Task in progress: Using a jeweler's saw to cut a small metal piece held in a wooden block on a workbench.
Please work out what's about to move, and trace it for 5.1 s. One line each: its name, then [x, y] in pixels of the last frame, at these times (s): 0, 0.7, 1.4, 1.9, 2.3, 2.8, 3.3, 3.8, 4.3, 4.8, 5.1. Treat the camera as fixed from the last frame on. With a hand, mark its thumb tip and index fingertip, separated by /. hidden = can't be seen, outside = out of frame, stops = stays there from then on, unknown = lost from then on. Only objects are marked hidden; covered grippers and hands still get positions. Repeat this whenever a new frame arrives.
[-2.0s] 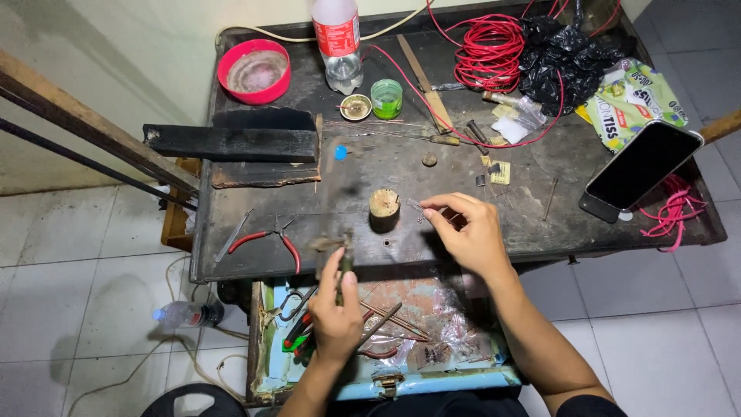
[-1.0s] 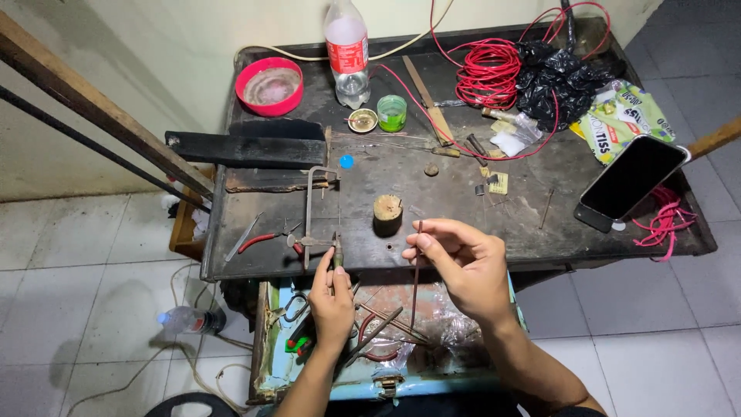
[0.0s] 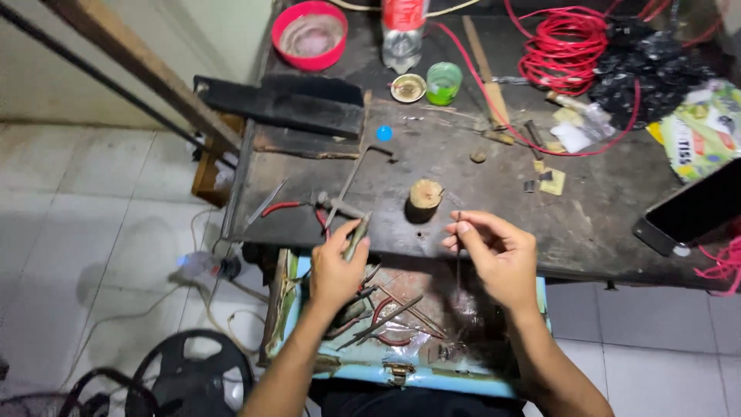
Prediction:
jeweler's saw: [351, 203] [324, 170] stops
thin copper rod: [459, 249] [459, 207] [453, 208] [448, 197] [443, 187] [443, 186] [443, 184] [444, 185] [446, 182] [487, 168] [471, 169]
flat metal file: [388, 319] [388, 319] [388, 319] [396, 305] [414, 220] [425, 206] [429, 197] [412, 199] [358, 270] stops
light blue tool drawer: [399, 327] [399, 327] [399, 327] [399, 327] [399, 327] [399, 327] [399, 327] [399, 327] [399, 327] [403, 298] [402, 296]
left hand: [368, 243]/[362, 223] [361, 300]/[359, 299] [359, 297]/[358, 295] [372, 313]/[367, 314] [396, 249]/[403, 231] [406, 238]/[412, 220] [409, 229]/[416, 210] [391, 237]/[398, 214] [363, 368]/[364, 329] [362, 342]/[351, 326] [315, 223]/[310, 211]
right hand: [459, 226]/[453, 213] [464, 209]/[459, 205] [458, 210]/[453, 205] [453, 199]/[446, 198] [448, 190]/[445, 189] [449, 189]/[445, 185] [449, 187]/[444, 185] [451, 188]/[448, 185] [454, 185]/[450, 184] [494, 173]/[488, 170] [483, 176]/[477, 169]

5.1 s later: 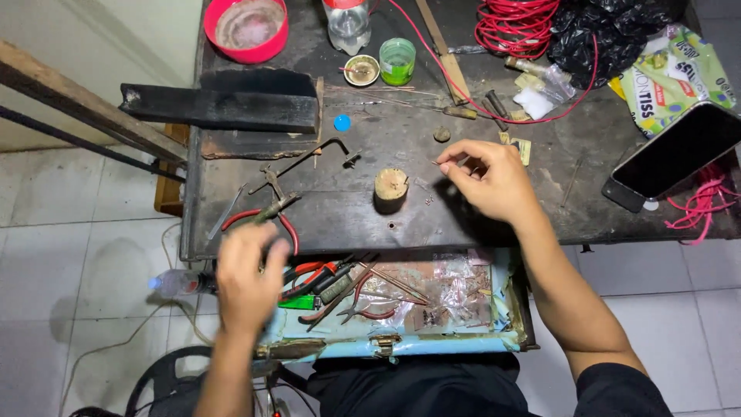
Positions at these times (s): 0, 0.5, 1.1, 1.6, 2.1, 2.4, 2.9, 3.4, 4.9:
jeweler's saw: [284, 184] [283, 185] [364, 235] [396, 213] [391, 209] [392, 207] [374, 211] [397, 204] [397, 204]
thin copper rod: [438, 163] [416, 174] [406, 171] [409, 171] [407, 174] [407, 174] [408, 176] [411, 184] [409, 182]
left hand: [284, 243]/[276, 231] [268, 208]/[261, 206] [368, 281]/[363, 248] [380, 275]/[381, 238] [382, 267]/[380, 236] [385, 263]/[381, 233] [370, 278]/[365, 251] [385, 258]/[384, 230] [387, 257]/[385, 227]
right hand: [451, 169]/[443, 163] [424, 175]/[418, 170] [412, 171]/[410, 173] [414, 172]/[413, 171] [414, 173]/[414, 174] [414, 174]/[413, 175] [420, 174]/[412, 174] [416, 186]/[415, 185] [415, 183]/[413, 185]

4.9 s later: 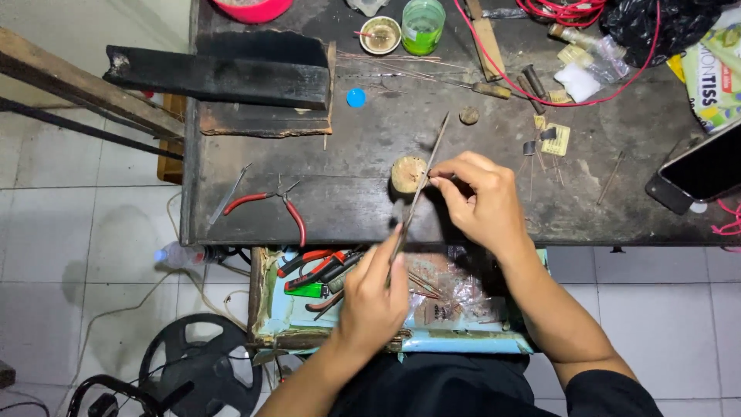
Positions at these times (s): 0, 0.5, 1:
jeweler's saw: [415, 203] [417, 193] [357, 202]
left hand: [401, 258]/[399, 226] [403, 247]/[404, 217] [395, 263]/[383, 247]

